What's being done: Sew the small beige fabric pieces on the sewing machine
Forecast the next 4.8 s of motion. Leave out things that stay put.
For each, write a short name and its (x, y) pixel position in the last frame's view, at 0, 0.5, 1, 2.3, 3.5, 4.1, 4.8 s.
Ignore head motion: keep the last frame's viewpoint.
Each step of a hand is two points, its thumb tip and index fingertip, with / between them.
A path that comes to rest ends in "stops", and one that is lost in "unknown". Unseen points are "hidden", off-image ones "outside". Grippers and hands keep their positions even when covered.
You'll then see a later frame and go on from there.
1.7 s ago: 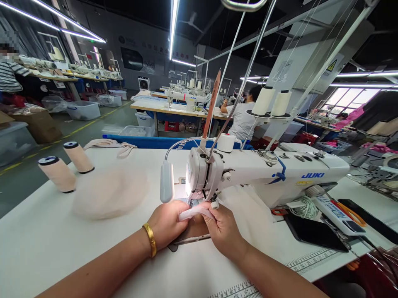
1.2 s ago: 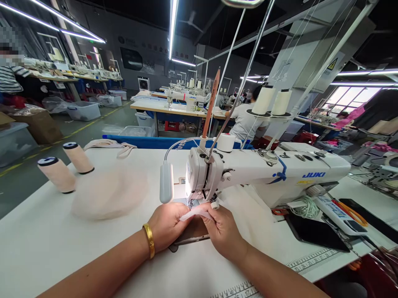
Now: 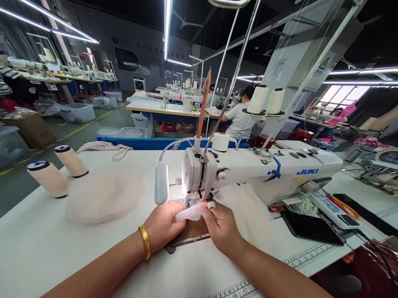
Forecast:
sheer beige fabric piece: (193, 213) (193, 209) (192, 211) (192, 210) (192, 209) (191, 211) (192, 227)
left hand: (182, 218)/(178, 225) (183, 214)/(181, 223) (180, 213)/(181, 219) (184, 213)/(180, 222) (183, 218)/(177, 222) (185, 219)/(179, 224) (182, 233)/(188, 250)
right hand: (203, 205)/(195, 213) (201, 203)/(196, 210) (202, 204)/(198, 213) (203, 202)/(197, 208) (203, 200)/(195, 205) (203, 202)/(197, 205) (196, 240)/(206, 245)

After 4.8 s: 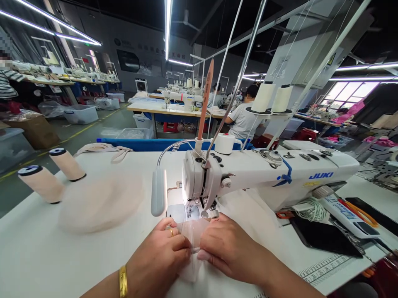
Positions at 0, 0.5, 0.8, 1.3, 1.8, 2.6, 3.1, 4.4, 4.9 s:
sheer beige fabric piece: (194, 238) (192, 239) (194, 235) (191, 223) (192, 237) (189, 234) (189, 231) (190, 220) (186, 235)
left hand: (183, 245)/(189, 264) (183, 240)/(189, 259) (180, 235)/(189, 249) (184, 220)/(186, 230) (174, 245)/(182, 260) (177, 236)/(180, 251) (173, 241)/(183, 248) (179, 217)/(183, 226) (179, 235)/(171, 250)
right hand: (198, 253)/(209, 258) (200, 243)/(211, 250) (200, 234)/(209, 243) (202, 219)/(197, 228) (201, 250)/(199, 251) (199, 241)/(195, 246) (199, 240)/(195, 245) (200, 226)/(192, 223) (198, 240)/(190, 239)

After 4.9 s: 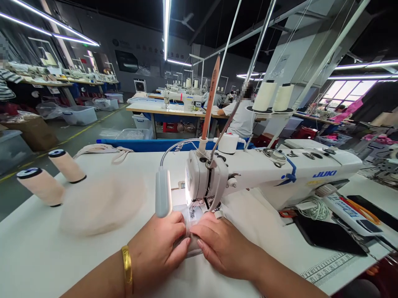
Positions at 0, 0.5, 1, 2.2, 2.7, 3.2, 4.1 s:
sheer beige fabric piece: (190, 236) (195, 242) (197, 240) (195, 235) (194, 230) (194, 220) (180, 244)
left hand: (183, 236)/(175, 252) (188, 235)/(192, 247) (187, 235)/(191, 244) (183, 238)/(189, 255) (182, 227)/(193, 236) (184, 218)/(191, 223) (163, 238)/(166, 237)
right hand: (202, 241)/(194, 240) (211, 240)/(200, 240) (211, 237)/(200, 238) (210, 244)/(201, 248) (210, 233)/(199, 235) (211, 225)/(196, 220) (187, 264)/(175, 263)

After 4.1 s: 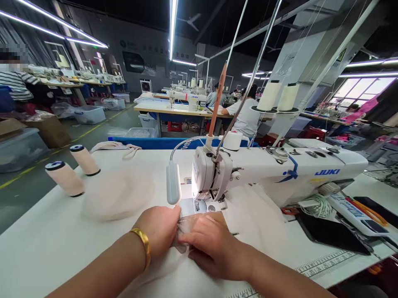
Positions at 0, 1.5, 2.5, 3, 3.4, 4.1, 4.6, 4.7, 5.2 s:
sheer beige fabric piece: (186, 232) (202, 233) (201, 234) (201, 233) (202, 232) (202, 231) (202, 237) (203, 238) (201, 227)
left hand: (171, 226)/(174, 226) (205, 220)/(202, 231) (206, 225)/(196, 232) (207, 220)/(198, 230) (206, 220)/(199, 229) (208, 220)/(194, 230) (193, 219)/(197, 226) (196, 224)/(201, 233) (192, 217)/(200, 223)
right hand: (193, 248)/(182, 246) (204, 221)/(207, 225) (205, 223)/(210, 229) (204, 223)/(205, 221) (203, 221)/(206, 225) (207, 220)/(208, 228) (206, 219)/(204, 221) (206, 218)/(203, 220) (208, 216)/(201, 221)

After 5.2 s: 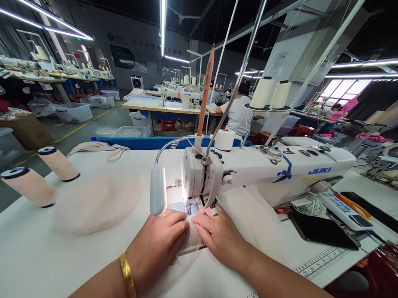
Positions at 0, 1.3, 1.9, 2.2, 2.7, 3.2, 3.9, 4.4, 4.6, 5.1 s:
sheer beige fabric piece: (192, 235) (190, 232) (191, 231) (191, 231) (191, 229) (190, 227) (188, 220) (189, 218) (183, 223) (196, 224)
left hand: (182, 225)/(191, 231) (169, 241)/(178, 253) (176, 242)/(184, 260) (176, 245)/(180, 260) (176, 234)/(184, 246) (179, 230)/(185, 242) (176, 219)/(183, 229) unknown
right hand: (200, 222)/(192, 227) (200, 237)/(199, 248) (202, 238)/(197, 247) (202, 237)/(195, 245) (203, 229)/(197, 238) (202, 228)/(191, 232) (201, 222)/(190, 224) (203, 217)/(193, 215) (195, 233)/(185, 233) (213, 211)/(206, 214)

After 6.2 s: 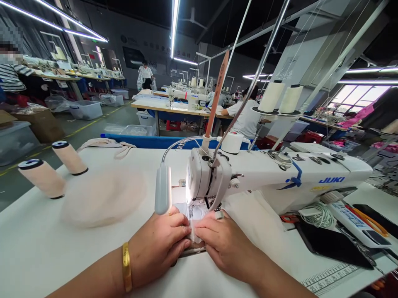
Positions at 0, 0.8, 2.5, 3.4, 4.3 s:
sheer beige fabric piece: (195, 230) (196, 223) (171, 226) (82, 264) (118, 199)
left hand: (186, 235)/(192, 242) (185, 228)/(191, 235) (176, 181)/(174, 178) (59, 217)/(61, 231) (101, 196)/(113, 190)
right hand: (207, 236)/(197, 242) (212, 229)/(201, 231) (206, 246)/(187, 245) (66, 276)/(117, 245) (128, 172)/(135, 171)

